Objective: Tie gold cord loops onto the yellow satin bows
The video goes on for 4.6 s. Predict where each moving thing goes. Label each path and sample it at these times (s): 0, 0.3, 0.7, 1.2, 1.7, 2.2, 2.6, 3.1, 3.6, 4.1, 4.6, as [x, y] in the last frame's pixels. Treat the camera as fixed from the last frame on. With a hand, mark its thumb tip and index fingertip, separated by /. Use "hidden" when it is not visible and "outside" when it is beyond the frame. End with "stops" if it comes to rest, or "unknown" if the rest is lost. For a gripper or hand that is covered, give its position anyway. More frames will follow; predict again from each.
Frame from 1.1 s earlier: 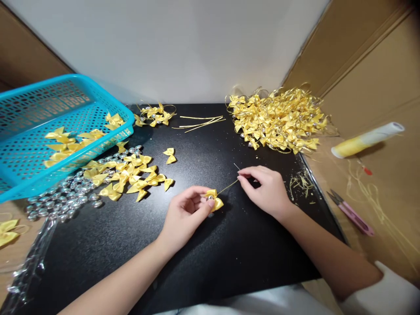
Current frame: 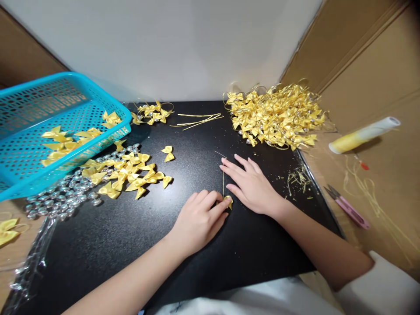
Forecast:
gold cord piece: [202, 123] [202, 123] [202, 123] [202, 123] [191, 125] [175, 178] [206, 182] [218, 178] [217, 189] [217, 205] [217, 215]
left hand: [224, 212]/[230, 202] [224, 212]/[231, 202] [223, 215]/[231, 197] [222, 217]/[230, 196] [220, 214]/[228, 200] [192, 183]/[187, 167] [194, 184]/[195, 179] [201, 186]/[210, 174] [205, 189]/[212, 184] [213, 194]/[203, 200] [216, 198]/[206, 206]
right hand: [229, 184]/[219, 168] [226, 180]/[218, 163] [216, 166]/[212, 153] [200, 128]/[199, 127] [199, 122]/[199, 125] [197, 165]/[200, 169] [236, 172]/[234, 178] [225, 191]/[228, 191] [223, 199]/[230, 197] [220, 204]/[225, 203] [218, 208]/[221, 207]

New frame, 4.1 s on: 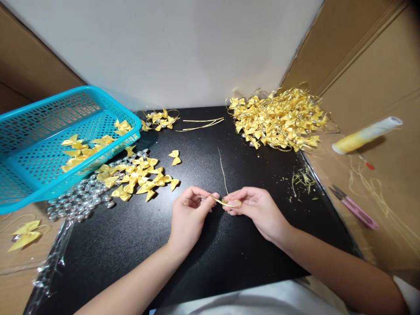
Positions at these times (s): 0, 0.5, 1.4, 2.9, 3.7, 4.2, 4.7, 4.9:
gold cord piece: [224, 204] [225, 212] [225, 209] [232, 220] [231, 221] [228, 218] [229, 218] [235, 211]
left hand: [219, 195]/[209, 201] [222, 199]/[213, 207] [220, 202]/[213, 209] [224, 208]/[228, 216] [224, 207]/[230, 214] [223, 207]/[224, 220] [222, 210]/[224, 221] [224, 210]/[224, 204]
right hand: [226, 205]/[231, 203] [224, 209]/[227, 207] [226, 207]/[230, 203] [227, 207]/[232, 205] [226, 209]/[230, 206] [228, 206]/[222, 208] [226, 206]/[225, 212] [231, 199]/[232, 206]

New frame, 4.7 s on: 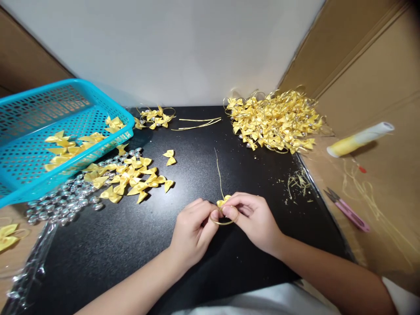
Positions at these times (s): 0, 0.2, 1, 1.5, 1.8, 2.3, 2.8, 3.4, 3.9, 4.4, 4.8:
yellow satin bow with silver bead: [223, 204] [224, 205] [221, 203] [221, 202] [221, 201] [223, 205] [217, 204] [204, 192] [201, 192] [222, 218] [230, 221]
needle with yellow thread: [219, 172] [219, 172] [219, 172] [219, 172] [219, 172] [219, 172] [217, 184] [234, 206] [221, 203] [236, 192] [249, 201]
gold cord piece: [224, 223] [231, 216] [230, 213] [227, 214] [224, 214] [217, 212] [215, 209] [196, 193] [190, 178] [213, 205] [212, 218]
left hand: [217, 213]/[220, 225] [219, 213]/[220, 206] [221, 210]/[221, 206] [224, 206]/[220, 208] [222, 205]/[217, 207] [219, 213]/[221, 217] [217, 209]/[214, 213] [209, 195]/[206, 193] [198, 196]/[199, 183] [223, 222]/[218, 209] [230, 225]/[229, 219]
right hand: [222, 209]/[221, 215] [227, 202]/[228, 209] [228, 200]/[226, 206] [227, 201]/[226, 207] [229, 200]/[232, 206] [226, 203]/[225, 207] [223, 209]/[224, 217] [258, 214]/[254, 220] [237, 200]/[239, 206] [240, 174]/[243, 178] [258, 170]/[260, 175]

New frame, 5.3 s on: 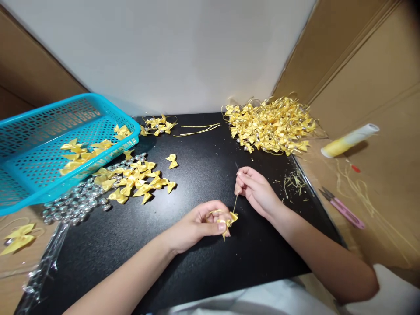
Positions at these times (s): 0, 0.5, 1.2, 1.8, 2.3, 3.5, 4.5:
yellow satin bow with silver bead: [228, 222] [222, 206] [223, 214] [225, 211] [214, 195] stops
needle with yellow thread: [237, 194] [239, 190] [233, 196] [238, 193] [222, 208] [223, 206] [224, 201]
gold cord piece: [217, 212] [213, 206] [213, 211] [213, 206] [201, 198] [214, 205] [211, 201]
left hand: [229, 228]/[228, 221] [224, 210]/[224, 200] [222, 221]/[220, 210] [225, 215]/[224, 209] [214, 199]/[210, 192] [209, 198]/[219, 196] [207, 197]/[217, 192]
right hand: [238, 172]/[242, 177] [253, 167]/[256, 172] [231, 178]/[236, 181] [237, 178]/[239, 180] [229, 194]/[232, 198] [251, 198]/[254, 206] [247, 199]/[244, 206]

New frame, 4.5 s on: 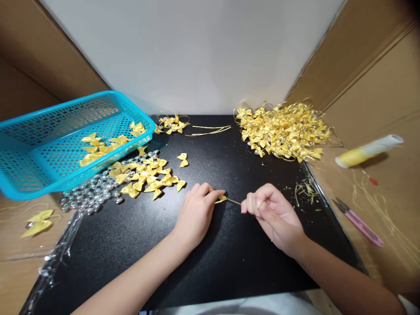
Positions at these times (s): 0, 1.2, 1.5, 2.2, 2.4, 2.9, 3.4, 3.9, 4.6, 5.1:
yellow satin bow with silver bead: [222, 198] [217, 195] [220, 199] [227, 208] [230, 208] [223, 195] [225, 199] [225, 200] stops
needle with yellow thread: [237, 203] [236, 197] [237, 199] [252, 194] [252, 196] [234, 215] [234, 206] stops
gold cord piece: [219, 202] [204, 194] [206, 199] [216, 198] [222, 195] [214, 190] [220, 186] [220, 186] [223, 189] [223, 189]
left hand: [215, 198]/[225, 194] [220, 196]/[219, 192] [223, 202]/[222, 200] [232, 210]/[230, 203] [232, 211]/[221, 203] [224, 198]/[225, 194] [225, 201]/[226, 194] [225, 201]/[228, 193] [226, 202]/[230, 196] [227, 203]/[229, 196]
right hand: [260, 203]/[257, 209] [256, 179]/[258, 185] [252, 179]/[255, 184] [275, 171]/[277, 176] [278, 176]/[280, 180] [244, 208]/[247, 215] [238, 206]/[243, 215] [241, 204]/[244, 213] [239, 206]/[243, 214] [235, 204]/[240, 210]

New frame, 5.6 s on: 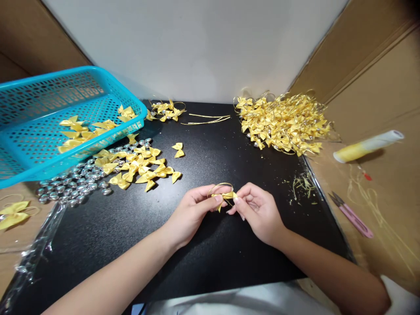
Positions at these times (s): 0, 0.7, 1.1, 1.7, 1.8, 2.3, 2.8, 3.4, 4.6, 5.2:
gold cord piece: [222, 184] [211, 199] [208, 203] [205, 198] [205, 198] [205, 203] [207, 202] [205, 194] [205, 192] [204, 199]
left hand: [227, 198]/[229, 191] [229, 201]/[230, 188] [225, 197]/[223, 192] [225, 198]/[217, 196] stops
right hand: [232, 198]/[237, 204] [230, 199]/[233, 205] [232, 197]/[232, 202] [238, 196]/[238, 203] [238, 194]/[238, 203] [237, 195]/[236, 203] [240, 193]/[238, 201] [240, 193]/[238, 201] [233, 194]/[234, 200] [235, 195]/[235, 202]

